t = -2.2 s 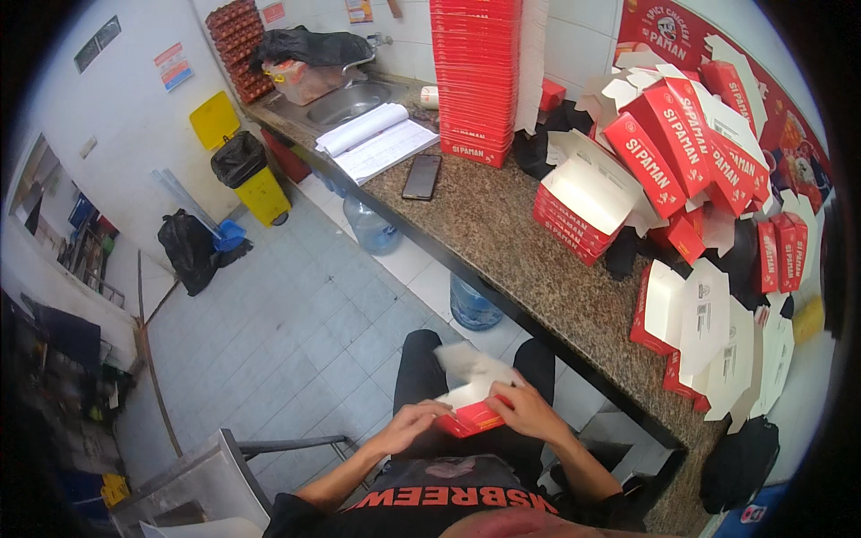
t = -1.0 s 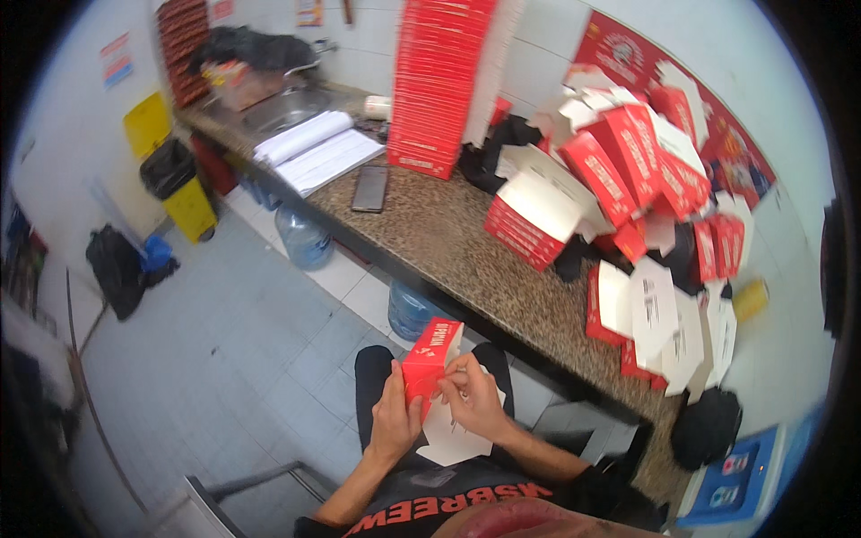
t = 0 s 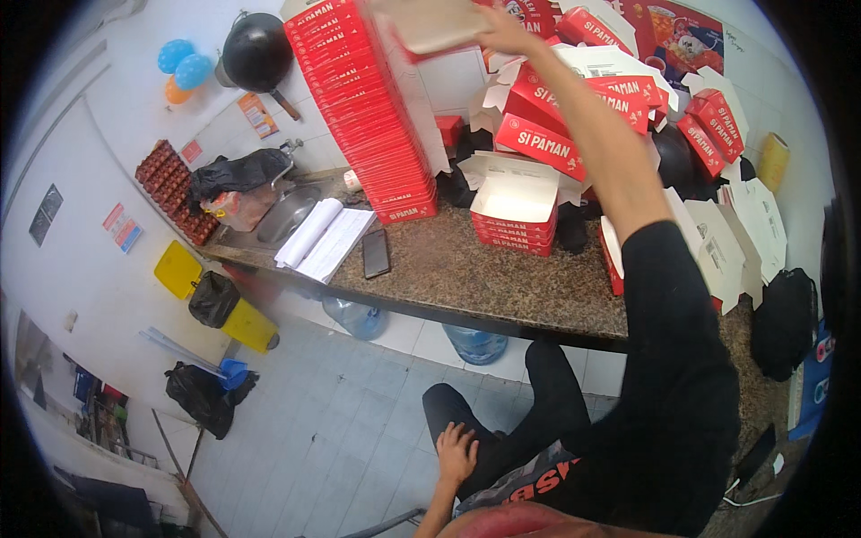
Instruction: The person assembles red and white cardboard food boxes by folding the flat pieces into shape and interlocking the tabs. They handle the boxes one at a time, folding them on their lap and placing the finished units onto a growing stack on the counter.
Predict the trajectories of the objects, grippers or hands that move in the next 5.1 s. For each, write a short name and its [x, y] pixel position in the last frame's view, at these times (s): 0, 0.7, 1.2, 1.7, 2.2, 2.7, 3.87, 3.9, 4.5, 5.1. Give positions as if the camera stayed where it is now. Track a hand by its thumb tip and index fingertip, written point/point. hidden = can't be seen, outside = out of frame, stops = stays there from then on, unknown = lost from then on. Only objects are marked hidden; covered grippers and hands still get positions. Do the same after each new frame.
red and white cardboard food box: [437, 23] hidden hidden hidden hidden [454, 98] stops
red and white cardboard food box: hidden [761, 213] [761, 213] [761, 213] [804, 179] [462, 354] [495, 473] [494, 472] [471, 364] [493, 406]
left hand: [476, 442]/[472, 430] [462, 436]/[435, 415] [458, 437]/[430, 416] [456, 437]/[431, 414] [462, 437]/[434, 417] [440, 401]/[416, 376] [505, 466]/[502, 477] [503, 464]/[500, 474] [471, 428]/[443, 405] [462, 442]/[424, 423]
right hand: [468, 39]/[465, 9] [760, 227]/[766, 221] [741, 246]/[745, 234] [745, 240]/[747, 233] [810, 211]/[813, 213] [576, 366]/[548, 368] [509, 452]/[521, 455] [507, 450]/[521, 453] [502, 392]/[472, 387] [469, 457]/[464, 436]

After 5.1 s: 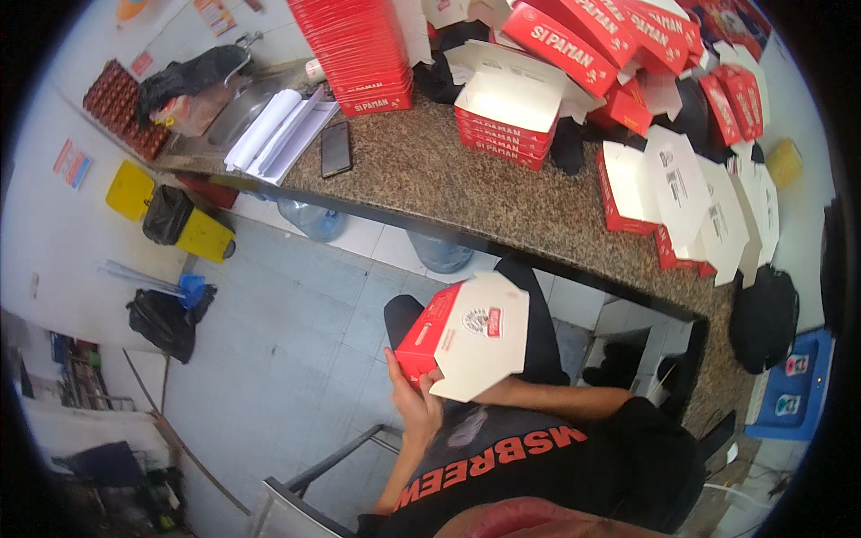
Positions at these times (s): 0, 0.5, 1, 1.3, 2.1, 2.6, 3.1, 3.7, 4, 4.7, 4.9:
red and white cardboard food box: [464, 336] [450, 360] [462, 335] [467, 352] [461, 412] [441, 413] [433, 334] [479, 322] [466, 326] [447, 300] [402, 174]
left hand: [428, 374]/[387, 350] [400, 368]/[410, 362] [424, 346]/[420, 340] [443, 388]/[448, 377] [460, 422]/[469, 424] [446, 401]/[455, 405] [456, 382]/[452, 374] [462, 348]/[426, 320] [449, 353]/[416, 327] [446, 351]/[405, 319] [432, 342]/[406, 315]
right hand: [436, 391]/[430, 367] [501, 402]/[467, 371] [514, 347]/[506, 352] [496, 352]/[491, 346] [467, 395]/[448, 375] [449, 396]/[452, 390] [467, 363]/[463, 338] [476, 330]/[471, 326] [470, 331]/[476, 329] [460, 307]/[445, 288] [467, 309]/[455, 272]

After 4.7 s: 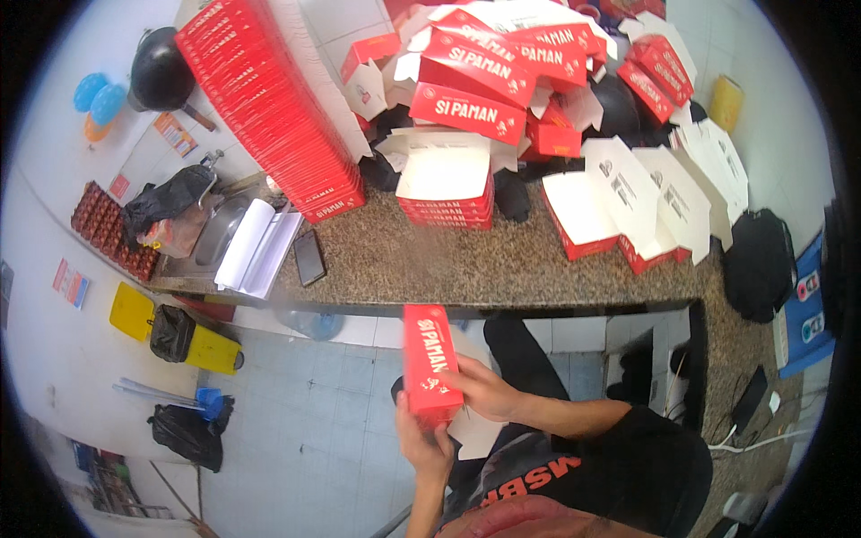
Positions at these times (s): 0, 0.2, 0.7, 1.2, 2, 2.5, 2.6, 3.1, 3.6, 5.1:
red and white cardboard food box: [437, 373] [358, 277] [330, 47] [344, 139] stops
red and white cardboard food box: hidden hidden hidden hidden [713, 148] [713, 148] [713, 148] [713, 148] [737, 127] [450, 463]
left hand: [442, 418]/[396, 400] [432, 413]/[403, 395] [451, 419]/[428, 408] [449, 413]/[407, 406] [435, 415]/[395, 401] [428, 417]/[390, 404] [429, 413]/[393, 399] [427, 417]/[389, 403] [428, 418]/[389, 406] [500, 436]/[516, 434]
right hand: [438, 378]/[423, 365] [424, 383]/[405, 356] [359, 60]/[335, 31] [531, 396]/[522, 372] [708, 178]/[711, 179] [703, 173]/[702, 180] [707, 171]/[711, 163] [698, 173]/[698, 168] [744, 146]/[749, 153] [498, 423]/[509, 418]

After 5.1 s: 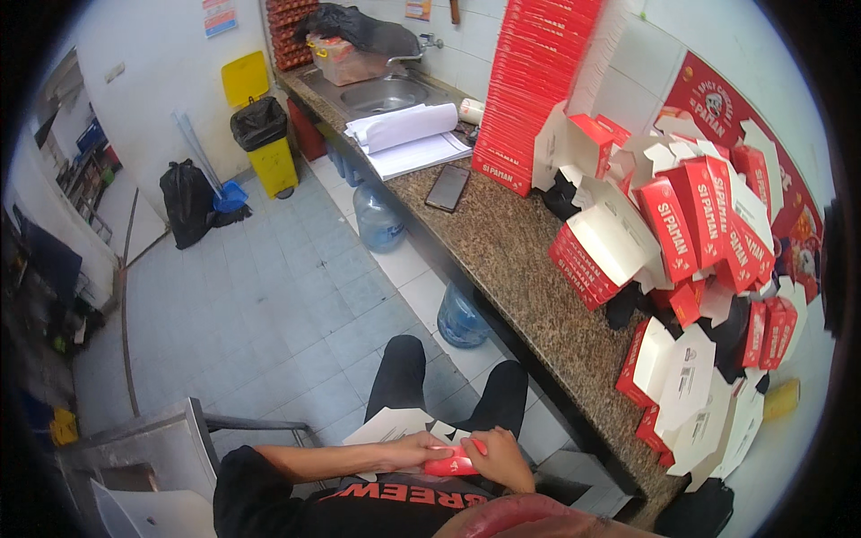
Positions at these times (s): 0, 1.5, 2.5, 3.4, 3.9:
red and white cardboard food box: [428, 447] [452, 392] [445, 424] [406, 441] [401, 456]
left hand: [449, 454]/[457, 463] [410, 404]/[394, 364] [388, 448]/[402, 434] [398, 449]/[404, 456] [395, 449]/[401, 458]
right hand: [462, 444]/[469, 449] [420, 397]/[408, 379] [450, 455]/[446, 446] [413, 441]/[408, 427] [402, 439]/[404, 436]

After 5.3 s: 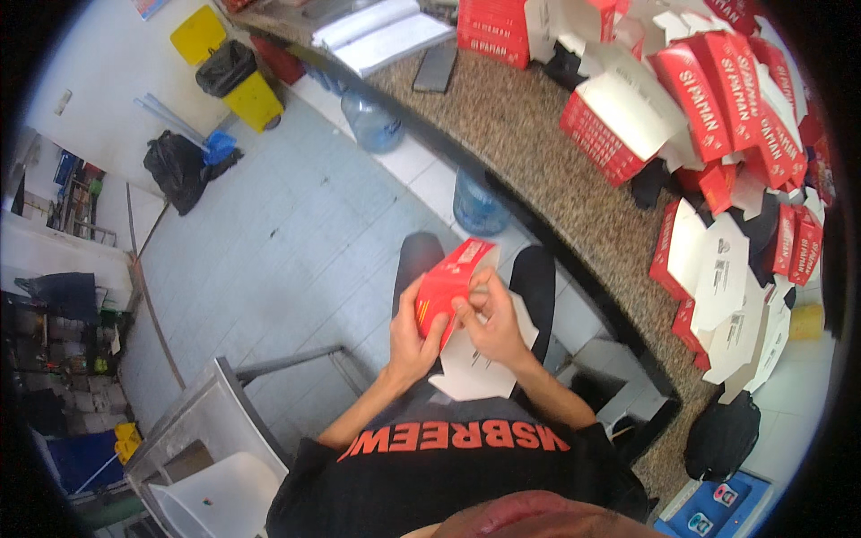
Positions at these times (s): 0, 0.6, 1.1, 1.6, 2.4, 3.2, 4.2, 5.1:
red and white cardboard food box: [460, 307] [457, 290] [405, 304] [438, 352] [432, 318] outside hidden hidden
left hand: [443, 312]/[422, 274] [435, 303]/[408, 265] [354, 287]/[375, 281] [394, 352]/[412, 325] [377, 312]/[383, 305] [434, 327]/[417, 297] [420, 325]/[408, 291] [428, 322]/[416, 291]
right hand: [455, 299]/[469, 291] [449, 306]/[456, 301] [471, 347]/[464, 346] [488, 347]/[482, 312] [469, 310]/[460, 322] unknown

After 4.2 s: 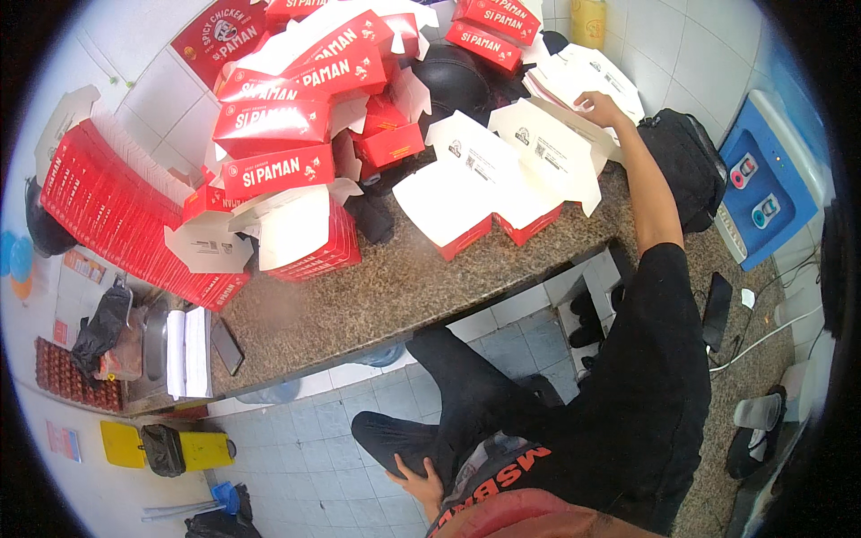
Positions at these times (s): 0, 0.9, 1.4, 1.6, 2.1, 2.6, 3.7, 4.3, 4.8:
red and white cardboard food box: [587, 78] outside [346, 449] [409, 494] [442, 461] [437, 466] [436, 469] [329, 423] [360, 433]
left hand: [428, 460]/[394, 455] [426, 455]/[396, 451] [364, 479]/[349, 473] [425, 491]/[424, 489] [449, 452]/[463, 447] [442, 459]/[456, 454] [443, 460]/[458, 452] [367, 487]/[338, 477] [382, 471]/[343, 471]
right hand: [575, 114]/[577, 103] [653, 33]/[659, 26] [414, 400]/[393, 421] [440, 445]/[425, 460] [440, 433]/[447, 425] [422, 437]/[436, 431] [436, 459]/[446, 444] [381, 414]/[389, 418] [372, 441]/[356, 428]

